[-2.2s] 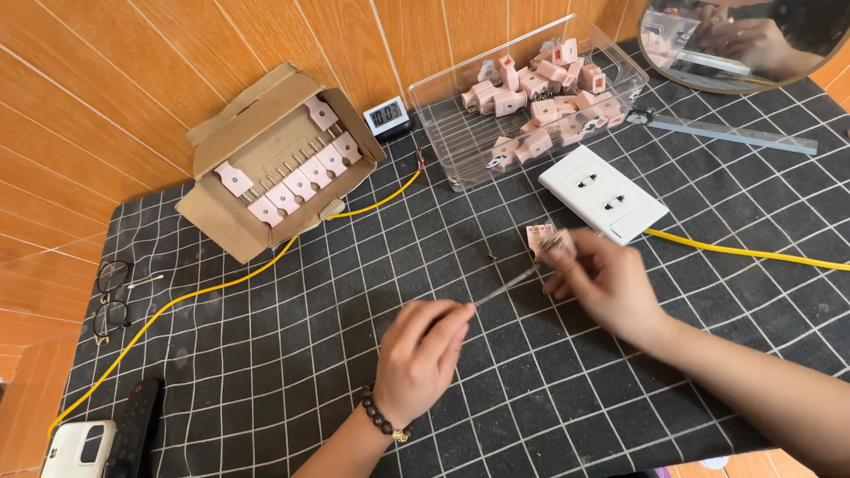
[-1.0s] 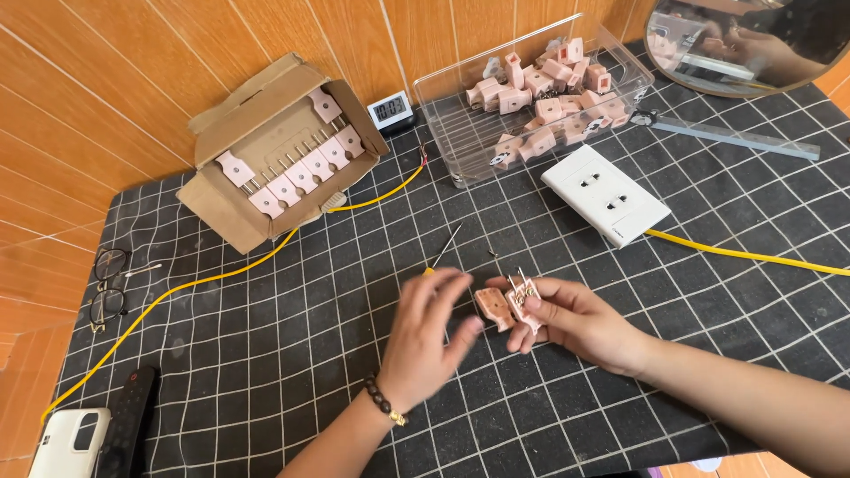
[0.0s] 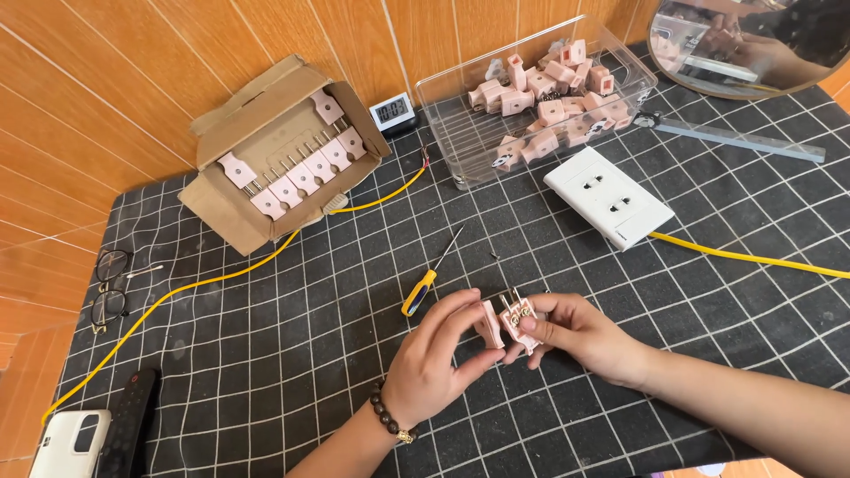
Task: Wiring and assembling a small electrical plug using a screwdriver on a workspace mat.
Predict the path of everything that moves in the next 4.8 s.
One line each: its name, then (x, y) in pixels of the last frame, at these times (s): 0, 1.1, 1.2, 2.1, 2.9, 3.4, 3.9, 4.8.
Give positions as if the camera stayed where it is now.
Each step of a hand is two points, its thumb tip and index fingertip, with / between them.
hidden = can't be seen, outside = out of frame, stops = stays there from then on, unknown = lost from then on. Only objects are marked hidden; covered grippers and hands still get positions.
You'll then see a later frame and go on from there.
pink plug body with prongs: (521, 323) (513, 325) (510, 325) (524, 271) (542, 257) (506, 297) (497, 325) (495, 320)
pink plug cover half: (489, 325) (504, 329) (503, 329) (524, 271) (541, 258) (506, 299) (494, 327) (492, 322)
small metal screw: (494, 255) (494, 255) (494, 255) (494, 255) (492, 301) (491, 331) hidden hidden
left hand: (499, 351)/(482, 309) (512, 353)/(501, 328) (512, 349)/(501, 327) (478, 319)/(478, 291) (485, 332)/(485, 317) (492, 338)/(487, 331) (493, 340)/(488, 332) (495, 338)/(486, 312)
right hand: (518, 325)/(499, 334) (523, 321)/(489, 308) (520, 325)/(488, 309) (525, 284)/(511, 236) (541, 259)/(527, 257) (514, 318)/(490, 296) (504, 347)/(486, 333) (505, 347)/(485, 320)

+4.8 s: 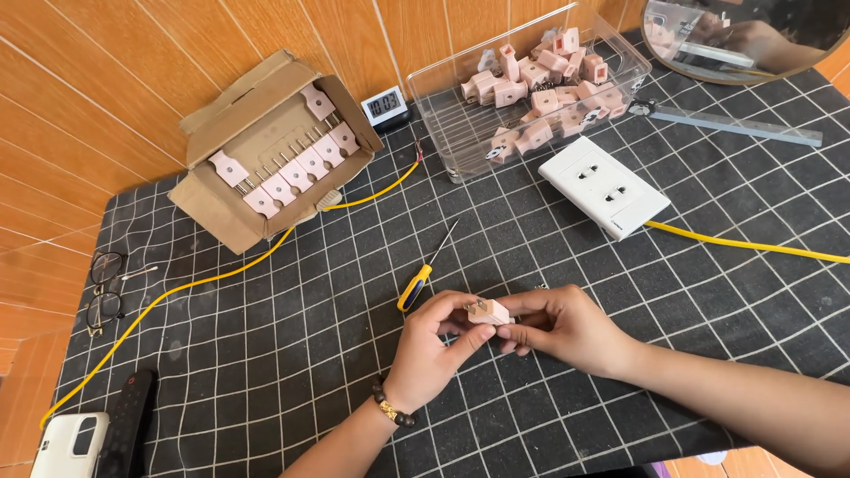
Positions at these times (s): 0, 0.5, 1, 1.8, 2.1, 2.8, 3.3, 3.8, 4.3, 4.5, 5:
yellow and blue screwdriver: (426, 267) (426, 267) (426, 267) (426, 267) (426, 267) (426, 267) (445, 272) (452, 290) (461, 309) (459, 309) (463, 297)
pink plug body with prongs: (490, 312) (485, 315) (470, 303) (500, 336) (500, 333) (500, 319) (529, 254) stops
pink plug cover half: (487, 313) (484, 316) (468, 305) (498, 338) (497, 334) (500, 322) (529, 257) (532, 255) (529, 257) stops
left hand: (490, 330)/(482, 304) (486, 329)/(480, 305) (470, 314)/(466, 294) (500, 353)/(495, 322) (499, 348)/(495, 317) (492, 344)/(480, 310) (417, 281)/(429, 264) (443, 308)/(444, 288) (451, 323)/(452, 303) (450, 318)/(451, 303) (452, 313)/(468, 304)
right hand: (501, 339)/(480, 312) (500, 336)/(472, 307) (553, 288)/(544, 273) (508, 336)/(499, 337) (511, 332)/(496, 336) (511, 349)/(499, 327) (529, 276)/(527, 264) (536, 272)/(534, 263) stops

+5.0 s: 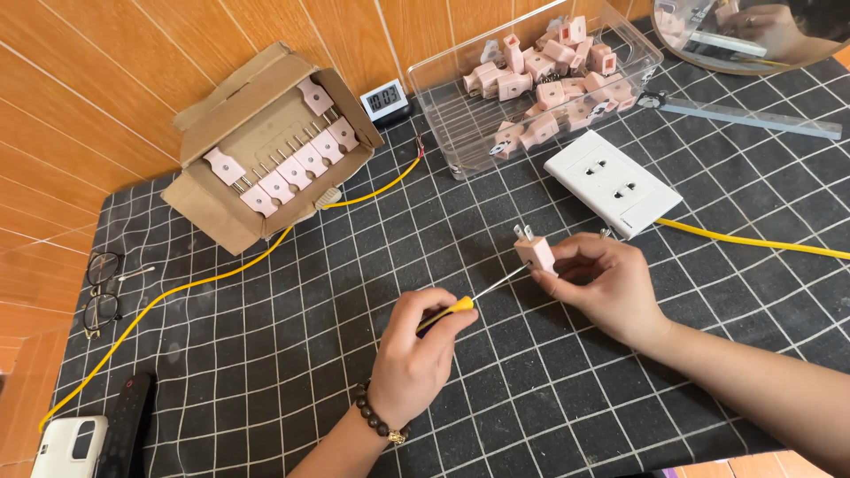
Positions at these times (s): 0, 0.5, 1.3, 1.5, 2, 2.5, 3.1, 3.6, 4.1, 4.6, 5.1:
left hand: (456, 317)/(473, 308) (458, 315)/(461, 296) (452, 315)/(442, 282) (457, 318)/(467, 309) (445, 313)/(448, 289) (462, 320)/(469, 309) (457, 319)/(459, 298) (464, 325)/(476, 316) (448, 315)/(447, 291) (471, 324)/(470, 308) (471, 341)/(452, 293)

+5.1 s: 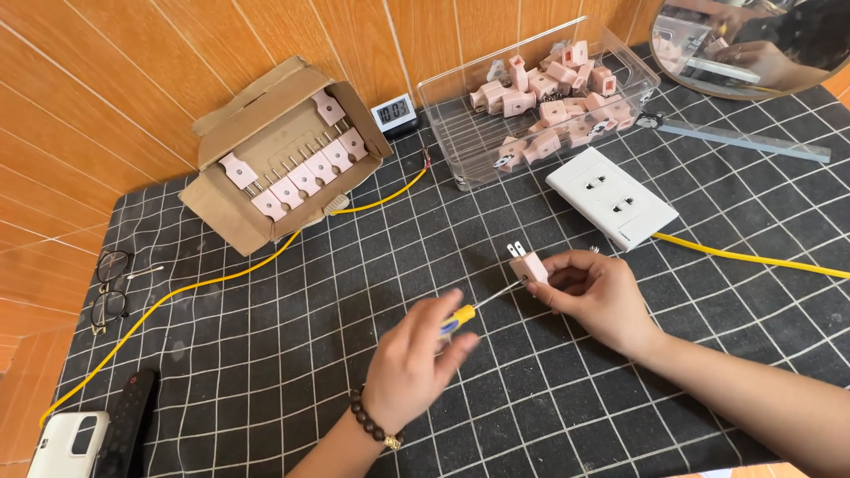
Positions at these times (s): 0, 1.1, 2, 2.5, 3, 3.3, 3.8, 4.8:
pink plug body with prongs: (531, 268) (531, 267) (531, 265) (545, 256) (550, 256) (547, 261) stops
pink plug cover half: (526, 271) (526, 269) (525, 267) (545, 258) (550, 258) (544, 264) stops
left hand: (473, 342)/(455, 297) (477, 334)/(476, 311) (480, 343)/(470, 303) (446, 327)/(457, 322) (453, 329)/(450, 308) (452, 332)/(455, 314) (461, 329)/(467, 331) (473, 328)/(481, 317)
right hand: (531, 290)/(535, 276) (532, 288)/(535, 278) (531, 288)/(535, 278) (549, 275)/(541, 261) (548, 282)/(540, 250) (545, 289)/(535, 258) (544, 281)/(547, 255) (540, 281)/(538, 254)

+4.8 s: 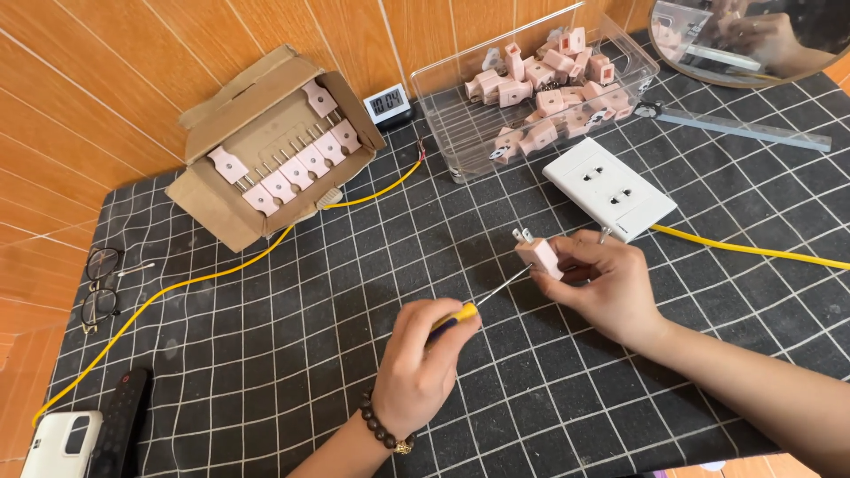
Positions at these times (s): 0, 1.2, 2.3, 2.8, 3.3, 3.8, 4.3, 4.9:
yellow and blue screwdriver: (471, 308) (472, 313) (479, 318) (473, 309) (456, 289) hidden hidden hidden
pink plug body with prongs: (541, 256) (536, 258) (545, 252) (545, 258) (555, 229) (518, 297) (502, 327) (502, 327)
pink plug cover half: (535, 259) (530, 260) (542, 256) (539, 260) (552, 232) (519, 300) (497, 329) (497, 330)
left hand: (469, 325)/(476, 314) (479, 335)/(474, 315) (461, 337)/(473, 314) (466, 326)/(472, 295) (451, 302)/(451, 285) (509, 348)/(497, 305) (508, 343)/(488, 304) (508, 345)/(489, 307)
right hand: (536, 276)/(534, 248) (532, 281)/(526, 249) (540, 278)/(561, 264) (539, 275)/(557, 267) (551, 255)/(562, 212) (522, 320)/(512, 289) (516, 327)/(495, 307) (517, 329)/(498, 292)

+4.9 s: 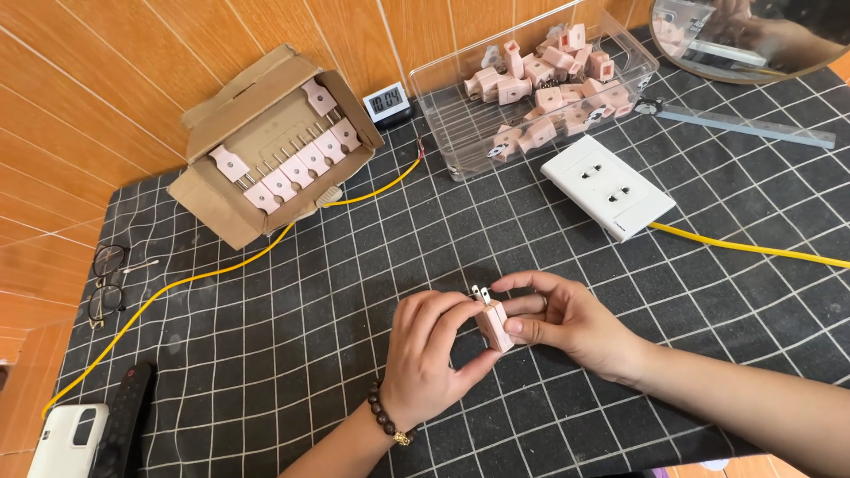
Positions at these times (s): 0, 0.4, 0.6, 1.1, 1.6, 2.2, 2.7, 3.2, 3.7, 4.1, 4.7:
yellow and blue screwdriver: hidden hidden (463, 297) (463, 302) (461, 344) (448, 272) (450, 285) stops
pink plug body with prongs: (495, 325) (496, 325) (504, 296) (527, 266) (545, 245) (563, 253) (560, 251) (556, 248) (549, 242) (545, 241) (551, 227)
pink plug cover half: (490, 328) (491, 328) (499, 297) (527, 268) (540, 247) (564, 255) (561, 254) (557, 251) (551, 245) (548, 242) (551, 227)
left hand: (501, 343)/(481, 305) (501, 342)/(482, 306) (499, 350)/(473, 304) (430, 302)/(445, 279) (440, 292)/(453, 297) (426, 290)/(442, 270) (443, 304)/(455, 276) (453, 307)/(453, 279) (452, 305)/(454, 286) (442, 299)/(449, 286) (445, 303)/(453, 290)
right hand: (510, 327)/(493, 291) (512, 328)/(489, 289) (523, 299)/(500, 276) (533, 280)/(508, 257) (561, 257)/(530, 221) (549, 283)/(546, 246) (547, 280)/(542, 243) (547, 278)/(547, 234) (562, 251)/(539, 229) (565, 251)/(560, 217) (568, 236)/(547, 226)

